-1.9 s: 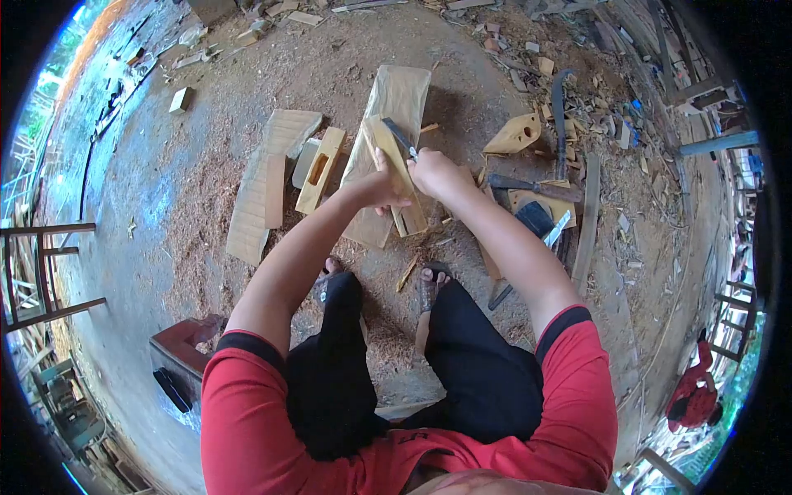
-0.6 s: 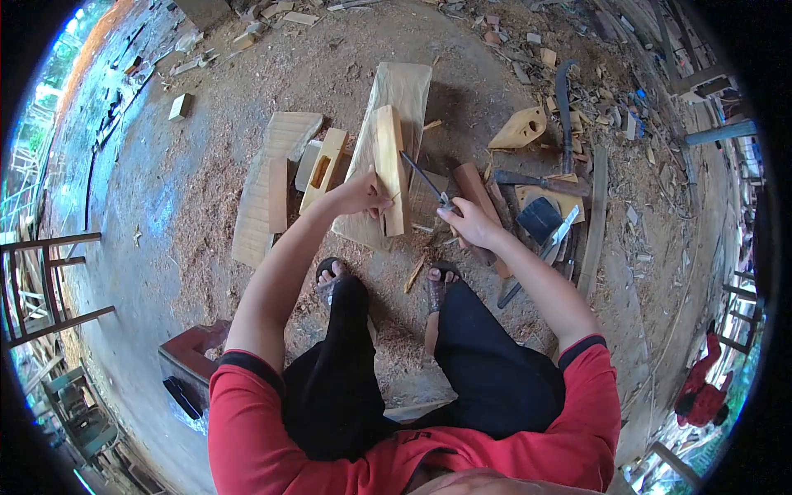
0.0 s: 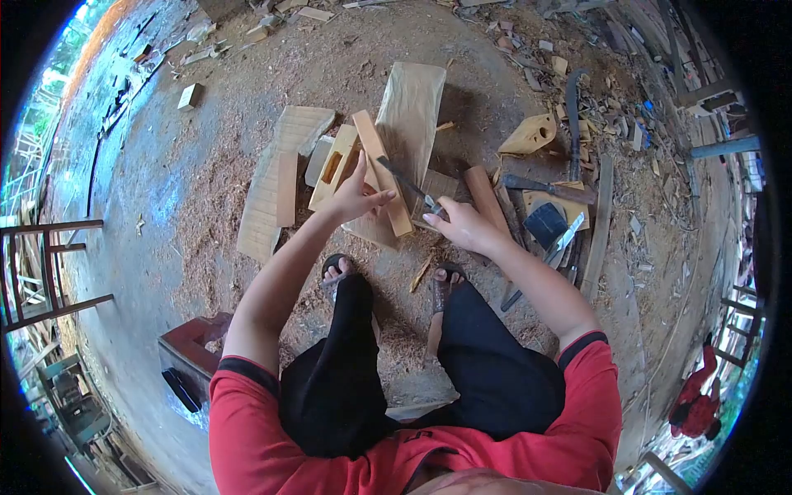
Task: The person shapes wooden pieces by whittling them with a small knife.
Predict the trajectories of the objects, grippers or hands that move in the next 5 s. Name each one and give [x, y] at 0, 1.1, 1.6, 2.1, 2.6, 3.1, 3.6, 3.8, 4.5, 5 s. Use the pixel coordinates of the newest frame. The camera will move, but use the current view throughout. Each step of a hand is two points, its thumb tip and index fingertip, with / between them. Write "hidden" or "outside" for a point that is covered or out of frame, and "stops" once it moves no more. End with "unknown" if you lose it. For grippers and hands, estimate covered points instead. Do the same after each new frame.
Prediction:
small knife with dark blade: [412, 188] [414, 195] [410, 186] [401, 172] [392, 150] [381, 136] [409, 145] [419, 171] [419, 193] [411, 198]
left hand: [393, 195]/[357, 156] [399, 193]/[373, 157] [400, 196]/[373, 157] [401, 195]/[375, 154] [399, 198]/[373, 159] [401, 193]/[379, 160] [396, 197]/[385, 175] [397, 197]/[376, 161] [387, 196]/[364, 150] [385, 198]/[357, 167]
right hand: [428, 217]/[441, 214] [432, 228]/[448, 223] [426, 217]/[443, 212] [417, 201]/[433, 198] [408, 178]/[423, 175] [394, 158]/[409, 156] [420, 164]/[436, 167] [435, 198]/[448, 208] [433, 221]/[447, 228] [428, 226]/[440, 227]

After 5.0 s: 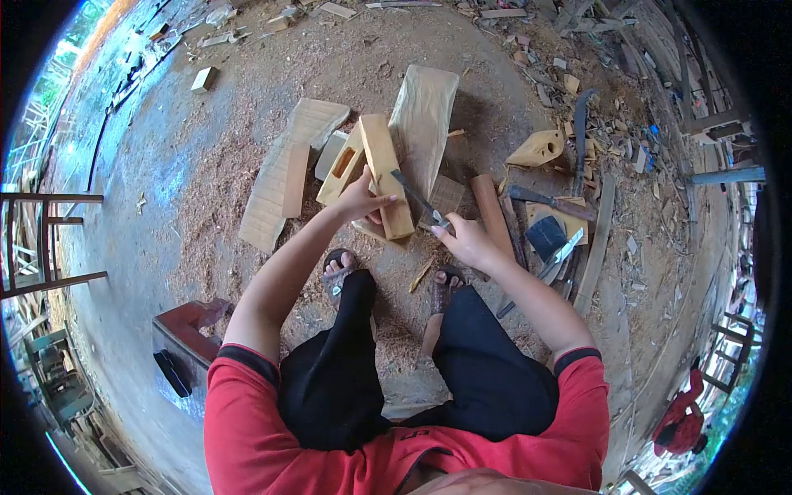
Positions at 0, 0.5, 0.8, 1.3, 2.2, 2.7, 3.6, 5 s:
small knife with dark blade: [421, 199] [432, 202] [435, 207] [431, 208] [397, 146] [418, 197] [423, 182] [452, 167]
solid pale yellow wooden block: [386, 176] [395, 180] [396, 183] [395, 183] [393, 186] [394, 184] [399, 184] [402, 183]
left hand: [396, 197]/[370, 164] [400, 204]/[370, 164] [406, 206]/[372, 151] [407, 209]/[373, 158] [405, 218]/[400, 167] [411, 215]/[374, 161] [411, 214]/[376, 160] [406, 218]/[391, 162]
right hand: [435, 228]/[447, 230] [445, 230]/[458, 234] [447, 236]/[459, 239] [441, 240]/[456, 237] [407, 174]/[423, 174] [430, 232]/[446, 229] [434, 210]/[449, 209] [465, 188]/[479, 188]

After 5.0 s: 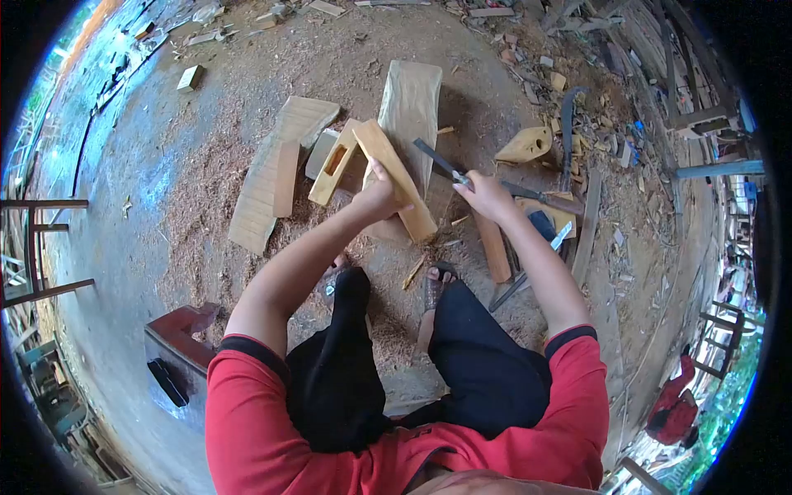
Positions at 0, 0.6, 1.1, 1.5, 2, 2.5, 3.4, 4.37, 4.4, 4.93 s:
small knife with dark blade: [444, 163] [498, 199] [511, 205] [508, 208] stops
solid pale yellow wooden block: [395, 181] [399, 178] [395, 184] [380, 143] [306, 140] [279, 180] [301, 184] stops
left hand: [399, 215]/[384, 159] [391, 214]/[422, 166] [381, 200]/[412, 177] [389, 168]/[374, 137] [303, 131]/[294, 127] [276, 163]/[267, 173] [312, 173]/[290, 178] [290, 199]/[267, 201] [290, 199]/[266, 200] [292, 202]/[284, 213]
right hand: [459, 185]/[471, 184] [502, 221]/[513, 220] [508, 234]/[521, 228] [509, 236]/[519, 228] [496, 243]/[506, 232] [487, 258]/[504, 243] [486, 253]/[503, 241] [481, 243]/[499, 224] [478, 241]/[495, 223] [406, 219]/[405, 233]

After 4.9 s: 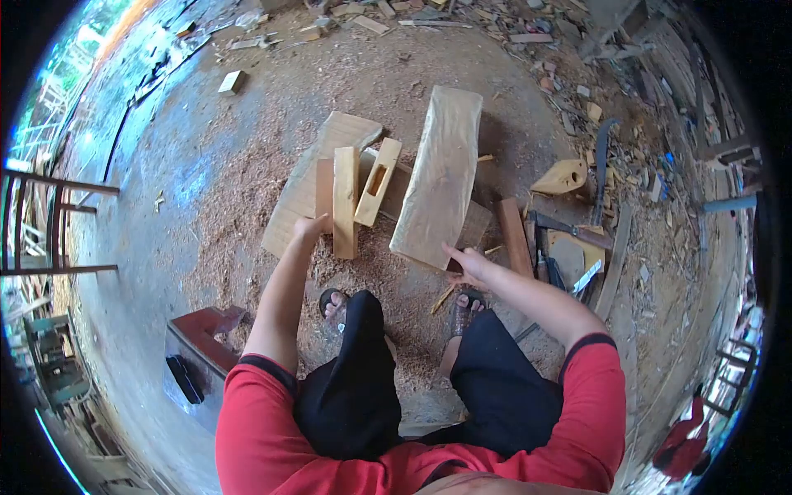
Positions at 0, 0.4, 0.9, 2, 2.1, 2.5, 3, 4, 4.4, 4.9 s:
short reddish-brown wooden block: [324, 193] [331, 192] [334, 171] [464, 251] [467, 248] [466, 263] [471, 229] [468, 166] [456, 253] [452, 271]
left hand: [329, 217]/[320, 227] [330, 221]/[318, 225] [311, 199]/[319, 203] [440, 316]/[435, 281] [439, 307]/[437, 250] [434, 315]/[451, 262] [448, 291]/[457, 232] [454, 220]/[463, 209] [430, 273]/[435, 227] [423, 302]/[432, 245]
right hand: [442, 246]/[440, 259] [439, 249]/[440, 259] [443, 268]/[439, 263] [455, 307]/[453, 272] [458, 301]/[460, 261] [455, 315]/[461, 264] [467, 280]/[468, 235] [455, 213]/[466, 167] [451, 260]/[460, 241] [434, 305]/[450, 251]

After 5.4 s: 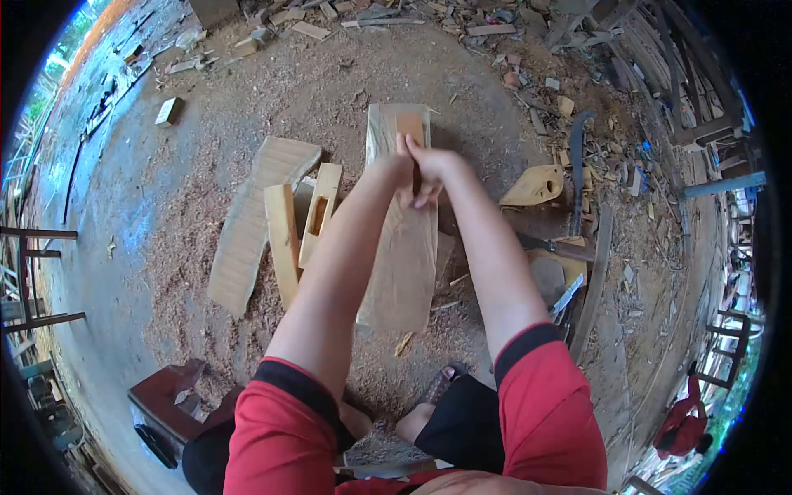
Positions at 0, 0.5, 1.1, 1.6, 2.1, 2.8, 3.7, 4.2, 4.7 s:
short reddish-brown wooden block: [411, 147] [406, 145] [385, 306] [385, 153] [381, 131] [379, 280] [367, 127] [385, 145] [373, 265]
left hand: [407, 202]/[417, 160] [394, 200]/[411, 153] [374, 350]/[367, 286] [386, 209]/[386, 182] [381, 188]/[388, 173] [367, 336]/[360, 273] [372, 175]/[370, 116] [396, 186]/[400, 161] [363, 319]/[377, 259]
right hand: [413, 199]/[410, 145] [403, 202]/[408, 135] [390, 345]/[385, 288] [396, 210]/[389, 144] [390, 185]/[385, 125] [374, 300]/[391, 280] [396, 168]/[377, 116] [394, 200]/[398, 138] [382, 307]/[392, 255]

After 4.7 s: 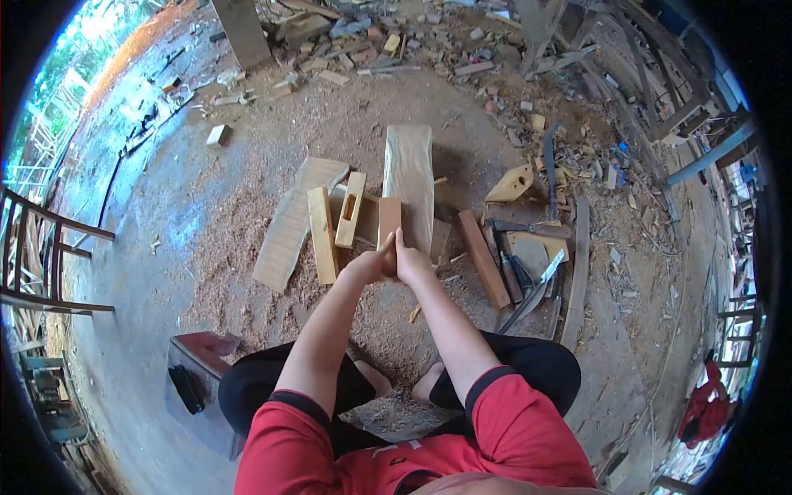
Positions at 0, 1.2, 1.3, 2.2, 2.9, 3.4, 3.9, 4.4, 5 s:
left hand: [383, 279]/[392, 231] [297, 431]/[298, 435] [297, 429]/[298, 433] [298, 426]/[298, 427] [299, 433]/[298, 433] [299, 436]/[299, 435] [300, 439]/[299, 435] [305, 457]/[305, 452] outside/[317, 491]
right hand: [397, 265]/[403, 226] [506, 394]/[508, 394] [507, 394]/[509, 394] [506, 402]/[509, 398] [508, 410]/[510, 405] [509, 415]/[511, 409] [512, 419]/[514, 413] [518, 424]/[520, 416] [541, 458]/[538, 450]

